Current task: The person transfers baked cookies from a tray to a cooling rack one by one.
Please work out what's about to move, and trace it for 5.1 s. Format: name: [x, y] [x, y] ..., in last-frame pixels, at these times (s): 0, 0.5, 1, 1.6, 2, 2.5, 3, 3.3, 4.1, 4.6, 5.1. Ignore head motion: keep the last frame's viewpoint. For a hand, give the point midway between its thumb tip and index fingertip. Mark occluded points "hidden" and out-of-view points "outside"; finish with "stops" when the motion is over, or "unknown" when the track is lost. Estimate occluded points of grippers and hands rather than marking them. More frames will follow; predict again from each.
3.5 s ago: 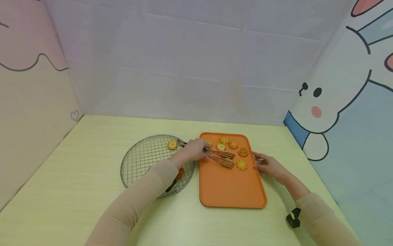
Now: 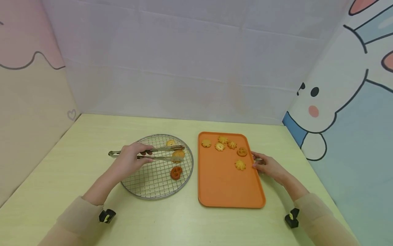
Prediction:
metal tongs: [147, 154] [138, 160] [133, 164] [134, 166] [132, 167] [131, 162] [137, 155] [143, 152] [170, 145] [186, 142] [201, 144]
golden swirl cookie: [179, 154] [169, 160] [164, 167] stops
left hand: [153, 155] [144, 161] [139, 166] [140, 167] [139, 167] [139, 161] [146, 156] [152, 152] [178, 146] [193, 143] [208, 146]

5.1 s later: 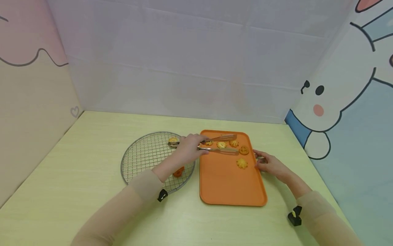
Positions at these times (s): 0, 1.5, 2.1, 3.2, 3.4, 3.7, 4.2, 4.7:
metal tongs: [203, 145] [220, 153] [222, 153] [222, 152] [222, 151] [220, 148] [216, 145] [208, 141]
golden flower-shaped cookie: [242, 163] [242, 163] [242, 163] [243, 161] [243, 159] [242, 156] [240, 152] [234, 148]
left hand: [210, 146] [225, 155] [226, 156] [226, 155] [226, 153] [225, 150] [221, 148] [213, 144]

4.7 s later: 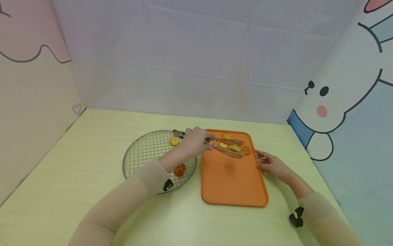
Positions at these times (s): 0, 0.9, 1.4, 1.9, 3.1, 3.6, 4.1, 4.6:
metal tongs: [209, 141] [184, 134] [170, 133] [155, 134] [137, 148] [136, 149] [136, 149] [139, 146]
golden flower-shaped cookie: [236, 148] [213, 138] [200, 134] [185, 135] [166, 147] [165, 149] stops
left hand: [215, 144] [191, 136] [177, 134] [162, 136] [144, 147] [143, 148] [143, 148] [146, 146]

